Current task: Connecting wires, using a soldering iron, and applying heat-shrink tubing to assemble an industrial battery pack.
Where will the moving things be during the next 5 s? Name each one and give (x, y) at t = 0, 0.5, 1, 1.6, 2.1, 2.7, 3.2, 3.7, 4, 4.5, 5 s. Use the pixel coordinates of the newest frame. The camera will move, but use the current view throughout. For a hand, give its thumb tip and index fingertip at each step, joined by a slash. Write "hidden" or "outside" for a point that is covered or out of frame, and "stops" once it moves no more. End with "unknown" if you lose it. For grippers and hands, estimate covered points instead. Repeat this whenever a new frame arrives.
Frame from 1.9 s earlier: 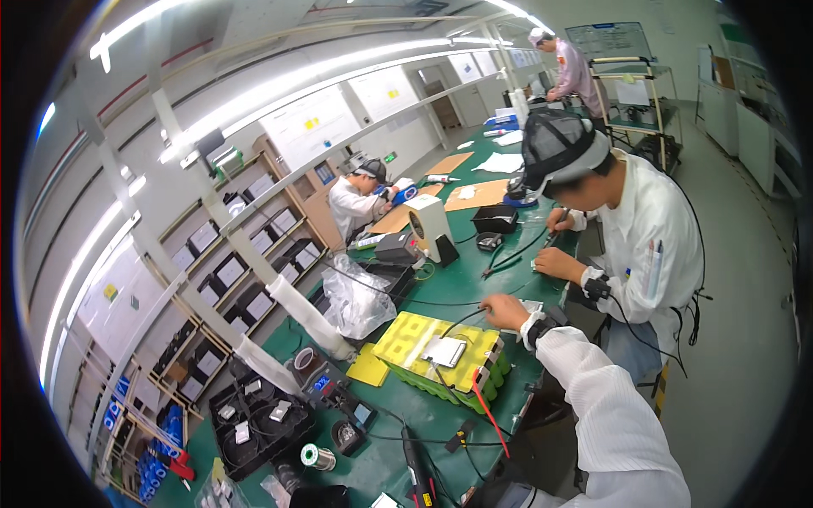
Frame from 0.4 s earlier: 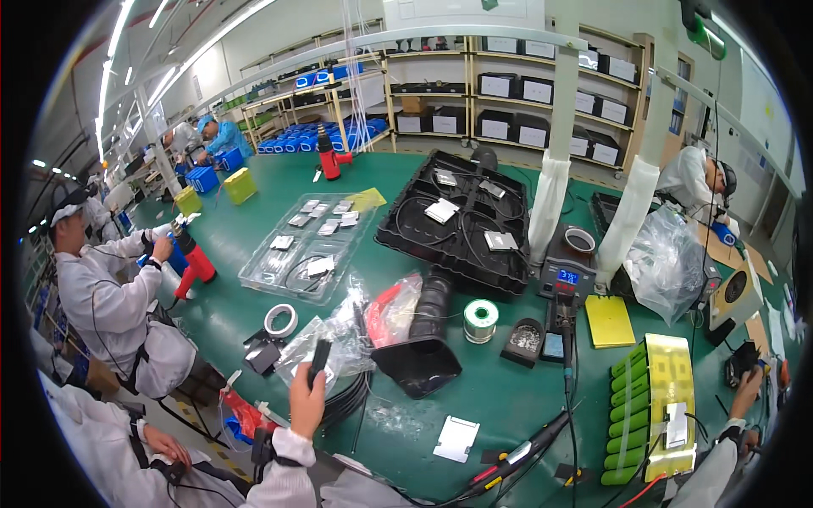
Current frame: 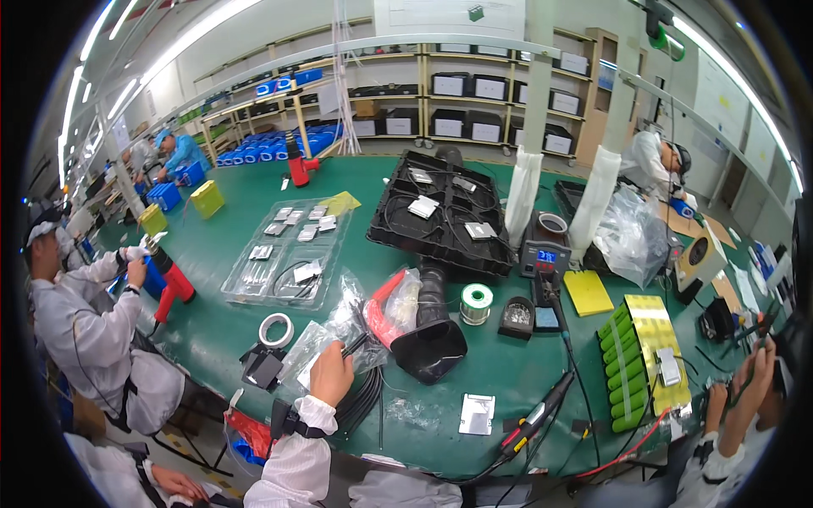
green-handled cutting pliers: (758, 338) (580, 434) (604, 432) (588, 431) (614, 471) (532, 413) (497, 439) (481, 440) (472, 442) stops
bundle of short black wires: (352, 347) (351, 351) (354, 355) (344, 357) (335, 359) stops
left hand: (349, 358)/(342, 349) (350, 362)/(341, 355) (373, 395)/(370, 380) (467, 434)/(488, 401) (468, 445)/(483, 415) (336, 416)/(333, 409) (312, 350)/(306, 327) (328, 309)/(322, 279) (310, 278)/(299, 255) (314, 270)/(304, 239) (292, 270)/(274, 241)
right hand: (760, 351)/(760, 339) (563, 445)/(574, 447) (591, 439)/(595, 421) (563, 443)/(572, 432) (627, 455)/(623, 449) (506, 429)/(515, 423) (469, 443)/(479, 437) (455, 446)/(464, 443) (447, 448)/(455, 443) stops

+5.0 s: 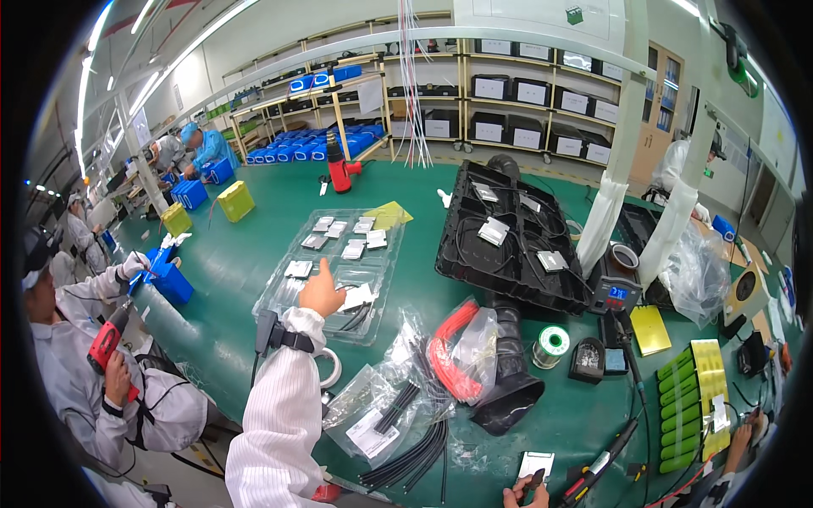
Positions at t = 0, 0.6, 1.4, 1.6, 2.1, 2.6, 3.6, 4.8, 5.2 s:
green-handled cutting pliers: (531, 486) (561, 487) (547, 492) (559, 507) outside outside outside outside outside
bundle of short black wires: (396, 406) (396, 406) (515, 500) outside outside outside outside (506, 461) (560, 415)
left hand: (340, 292)/(319, 258) (384, 395)/(372, 379) outside/(499, 504) outside/(519, 497) outside/(530, 505) outside/(532, 502) outside/(523, 505) (509, 441)/(502, 448) (560, 402)/(547, 405)
right hand: (507, 490)/(515, 489) (524, 491)/(536, 486) outside/(516, 493) outside/(531, 506) outside/(539, 507) outside outside outside outside

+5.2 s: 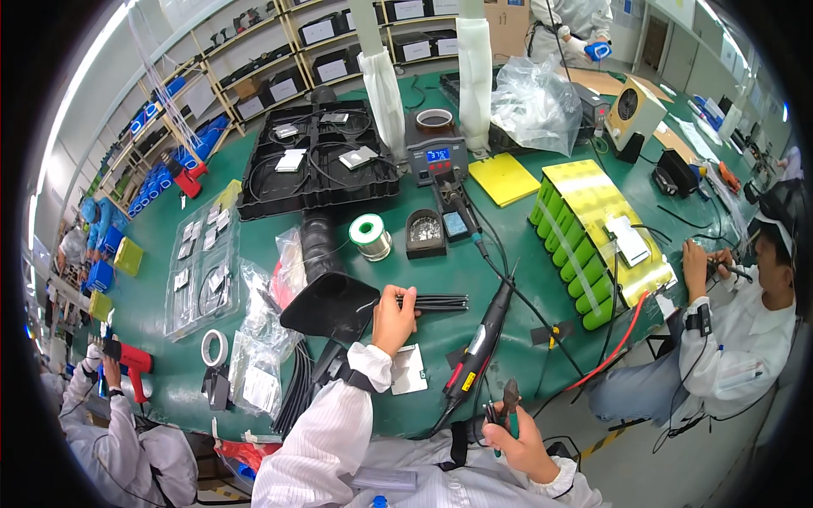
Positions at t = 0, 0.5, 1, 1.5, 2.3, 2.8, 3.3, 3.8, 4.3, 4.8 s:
green-handled cutting pliers: (509, 408) (490, 404) (483, 413) (476, 404) (428, 400) (430, 400) (437, 414) (433, 428) (459, 423) (475, 424)
small bunch of a few short black wires: (492, 418) (472, 415) (468, 418) (461, 415) (416, 415) (419, 414) (418, 424) (411, 437) (431, 432) (447, 430)
left hand: (415, 289)/(407, 297) (437, 329)/(421, 297) (447, 334)/(429, 291) (281, 380)/(247, 355) (360, 403)/(355, 381) (378, 409)/(375, 393) (396, 431)/(395, 417) (414, 444)/(409, 434) (429, 438)/(432, 422) (434, 432)/(438, 421)
right hand: (485, 429)/(485, 417) (466, 428)/(468, 415) (463, 433)/(467, 413) (461, 427)/(459, 414) (417, 434)/(422, 417) (419, 432)/(425, 417) (418, 433)/(423, 420) (417, 452)/(416, 433) (441, 445)/(443, 436) (456, 442)/(460, 434)

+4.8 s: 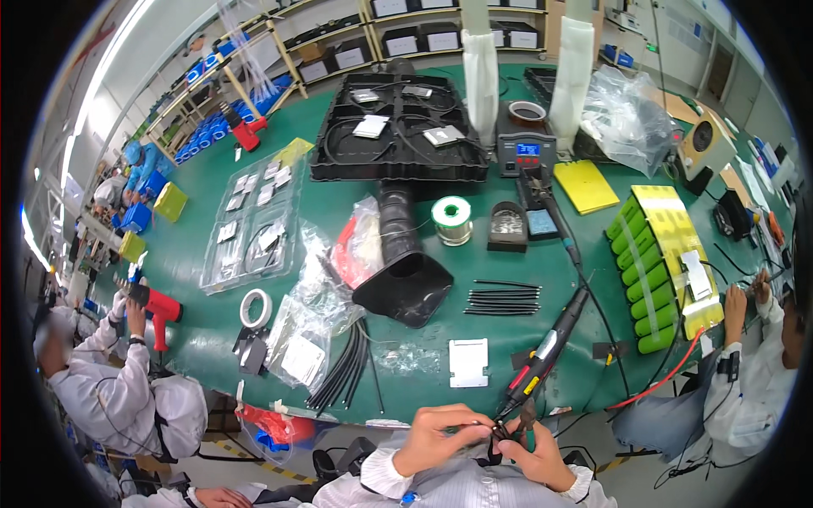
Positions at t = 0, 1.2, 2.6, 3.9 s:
green-handled cutting pliers: (520, 429) (529, 417) (491, 431) (471, 473)
small bunch of a few short black wires: (493, 432) (505, 416) (468, 444) (427, 466)
left hand: (482, 433)/(487, 422) (501, 427)/(509, 409) (484, 446)/(483, 425) (423, 463)/(425, 457)
right hand: (499, 445)/(503, 437) (506, 431)/(504, 424) (478, 442)/(482, 409) (449, 481)/(460, 468)

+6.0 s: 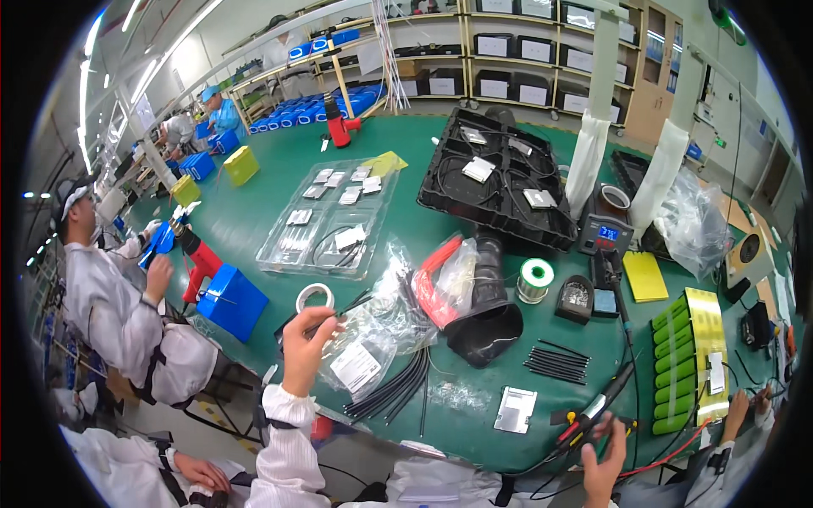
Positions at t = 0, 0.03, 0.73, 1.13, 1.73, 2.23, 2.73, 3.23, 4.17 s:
green-handled cutting pliers: (600, 438) (604, 434) hidden hidden hidden hidden hidden hidden (615, 418)
small bunch of a few short black wires: (335, 316) (335, 322) (316, 397) (322, 416) (323, 420) (330, 394) (335, 389) (334, 387) hidden
clear plastic bag with white label: (356, 357) (356, 357) (356, 357) (355, 346) (360, 341) (364, 338) (348, 351) (323, 354) (439, 170)
left hand: (334, 322)/(335, 316) (328, 328)/(330, 323) (311, 402)/(311, 398) (320, 421)/(317, 415) (320, 426)/(317, 421) (329, 405)/(323, 399) (334, 404)/(329, 397) (344, 391)/(338, 371) (407, 177)/(423, 163)
right hand: (583, 450)/(605, 419) (590, 444)/(613, 415) (544, 430)/(557, 409) (363, 383)/(367, 376) (358, 378)/(361, 374) (353, 365)/(353, 359) (343, 378)/(340, 371) (344, 370)/(342, 362) (551, 430)/(556, 413)

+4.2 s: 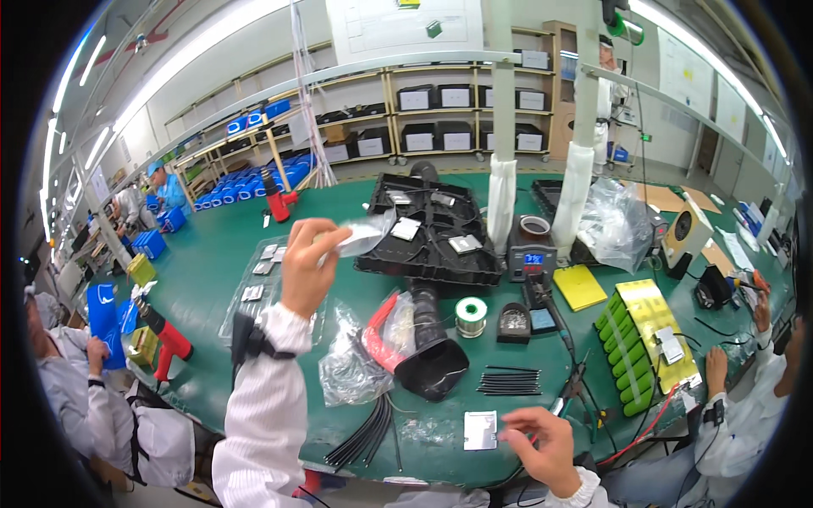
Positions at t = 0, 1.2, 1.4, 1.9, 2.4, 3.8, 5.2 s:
clear plastic bag with white label: (362, 236) (387, 232) stops
left hand: (334, 248)/(345, 235) (375, 432)/(359, 432) (377, 439)/(379, 445) (379, 461)/(367, 447) (359, 454)/(364, 446) (368, 456)/(359, 451) (372, 460)/(360, 449)
right hand: (508, 434)/(508, 419) (401, 473)/(400, 440) (386, 466)/(391, 432) (394, 460)/(394, 439) (365, 466)/(370, 460) (390, 471)/(380, 453) (398, 472)/(387, 455)

